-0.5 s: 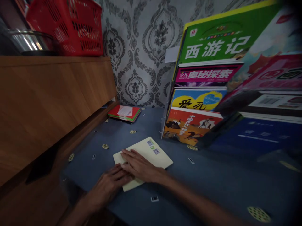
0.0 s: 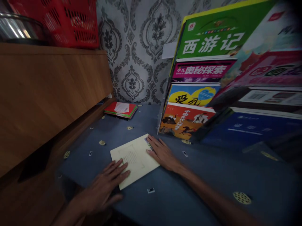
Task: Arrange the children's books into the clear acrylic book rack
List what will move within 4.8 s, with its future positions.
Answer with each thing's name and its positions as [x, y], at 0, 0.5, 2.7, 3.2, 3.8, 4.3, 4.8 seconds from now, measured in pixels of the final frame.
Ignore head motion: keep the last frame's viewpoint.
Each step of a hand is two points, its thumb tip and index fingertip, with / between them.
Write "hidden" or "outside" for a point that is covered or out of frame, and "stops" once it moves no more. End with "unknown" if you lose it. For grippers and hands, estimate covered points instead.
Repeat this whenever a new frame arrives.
left hand: [120, 194]/[131, 172] [156, 164]/[156, 147] [135, 171]/[145, 158] [137, 177]/[144, 161] [139, 178]/[147, 162] [132, 170]/[138, 167] [136, 157]/[136, 152]
right hand: [146, 150]/[145, 138] [154, 155]/[150, 143] [151, 182]/[151, 159] [147, 184]/[149, 155] [153, 179]/[152, 160] [163, 165]/[160, 151] [174, 160]/[170, 155]

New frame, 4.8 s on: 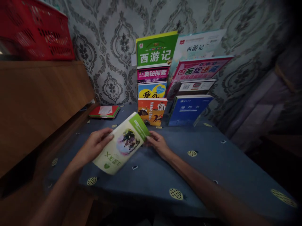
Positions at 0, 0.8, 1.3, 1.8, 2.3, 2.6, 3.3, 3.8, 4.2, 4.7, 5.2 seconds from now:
cream and green Three Kingdoms book: [122, 144] [129, 155] [128, 156] [130, 156] [129, 155] [128, 157] [129, 158] [131, 159] [130, 158] [128, 158] [129, 155]
left hand: [116, 136]/[117, 136] [150, 159]/[152, 150] [120, 150]/[118, 141] [117, 149]/[116, 140] [112, 162]/[115, 155] [113, 152]/[116, 149] [114, 150]/[114, 149] [119, 143]/[121, 140] [124, 136]/[127, 132] [126, 138]/[131, 136] [144, 159]/[155, 158]
right hand: [146, 137]/[145, 136] [145, 146]/[143, 149] [122, 154]/[122, 144] [132, 148]/[132, 140] [144, 150]/[144, 148] [139, 148]/[138, 149] [121, 142]/[116, 137] [133, 135]/[128, 132] [133, 130]/[128, 125] [131, 130]/[126, 127] [131, 132]/[125, 129]

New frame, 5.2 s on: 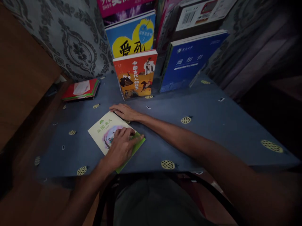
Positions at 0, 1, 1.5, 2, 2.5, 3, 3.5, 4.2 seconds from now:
cream and green Three Kingdoms book: [116, 138] [115, 138] [116, 137] [116, 138] [117, 132] [123, 127] [118, 117] [111, 116]
left hand: [132, 140]/[145, 135] [134, 146]/[137, 145] [108, 142]/[100, 132] [91, 137]/[84, 133] [106, 126]/[113, 122] [105, 115]/[115, 116] [81, 85]/[99, 92] [134, 38]/[128, 45]
right hand: [115, 111]/[108, 109] [122, 127]/[118, 122] [122, 132]/[119, 125] [123, 133]/[119, 125] [123, 127]/[122, 113] [132, 107]/[129, 112] [137, 109]/[135, 115] [133, 122]/[131, 119]

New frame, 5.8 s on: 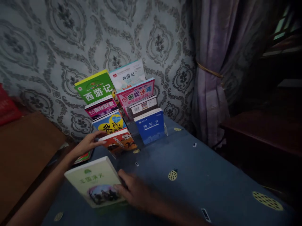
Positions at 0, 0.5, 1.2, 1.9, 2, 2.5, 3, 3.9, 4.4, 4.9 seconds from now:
cream and green Three Kingdoms book: [98, 185] [96, 187] [112, 136] [114, 139] [115, 139] [118, 140] [120, 141] [117, 141] [115, 143] [115, 142]
left hand: [107, 140]/[109, 135] [105, 130]/[111, 135] [82, 131]/[105, 133] [105, 141]/[104, 138] [106, 142]/[107, 139] [109, 145]/[108, 144] [110, 144]/[106, 144] [105, 143]/[101, 139] [103, 142]/[102, 141] [106, 144]/[108, 140]
right hand: [115, 188]/[117, 185] [114, 189]/[117, 186] [124, 133]/[123, 133] [123, 135]/[122, 132] [125, 135]/[124, 133] [128, 139]/[129, 140] [131, 141]/[130, 140] [129, 137]/[126, 131] [126, 137]/[126, 132] [117, 134]/[117, 132]

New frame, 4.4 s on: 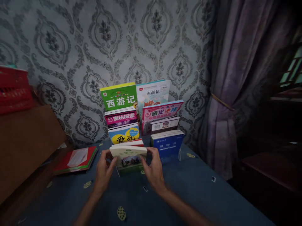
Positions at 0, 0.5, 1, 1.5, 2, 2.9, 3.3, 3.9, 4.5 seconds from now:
cream and green Three Kingdoms book: [130, 160] [129, 158] [134, 121] [136, 112] [127, 131] [126, 130] [130, 127] [137, 125] [143, 116]
left hand: [116, 155]/[113, 154] [119, 158]/[118, 153] [107, 138]/[110, 138] [110, 133]/[112, 127] [111, 137]/[112, 133] [119, 135]/[117, 133] [123, 134]/[121, 134] [125, 132]/[123, 136] [131, 123]/[127, 129]
right hand: [143, 155]/[143, 149] [137, 151]/[135, 148] [145, 113]/[145, 109] [144, 106]/[146, 98] [135, 123]/[135, 119] [157, 124]/[155, 127] [164, 125]/[161, 118] [161, 123]/[158, 116] [163, 124]/[159, 119]

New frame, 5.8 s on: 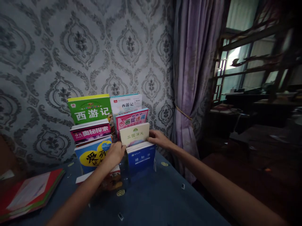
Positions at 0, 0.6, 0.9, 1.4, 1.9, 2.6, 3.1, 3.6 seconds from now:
cream and green Three Kingdoms book: [135, 138] [136, 139] [127, 117] [126, 110] [122, 108] [132, 123] stops
dark book with white barcode label: hidden hidden [136, 142] [136, 136] [138, 138] stops
left hand: [124, 145]/[124, 149] [124, 141]/[126, 142] [112, 118]/[114, 117] [110, 111]/[112, 109] [107, 110]/[110, 107] [120, 123]/[120, 123] [119, 129]/[119, 130] [119, 131]/[119, 133]
right hand: [148, 140]/[143, 138] [150, 137]/[141, 128] [146, 134]/[140, 126] [142, 131]/[142, 131] [139, 126]/[139, 129] [139, 126]/[143, 129] [139, 124]/[142, 123] [139, 124]/[136, 119]

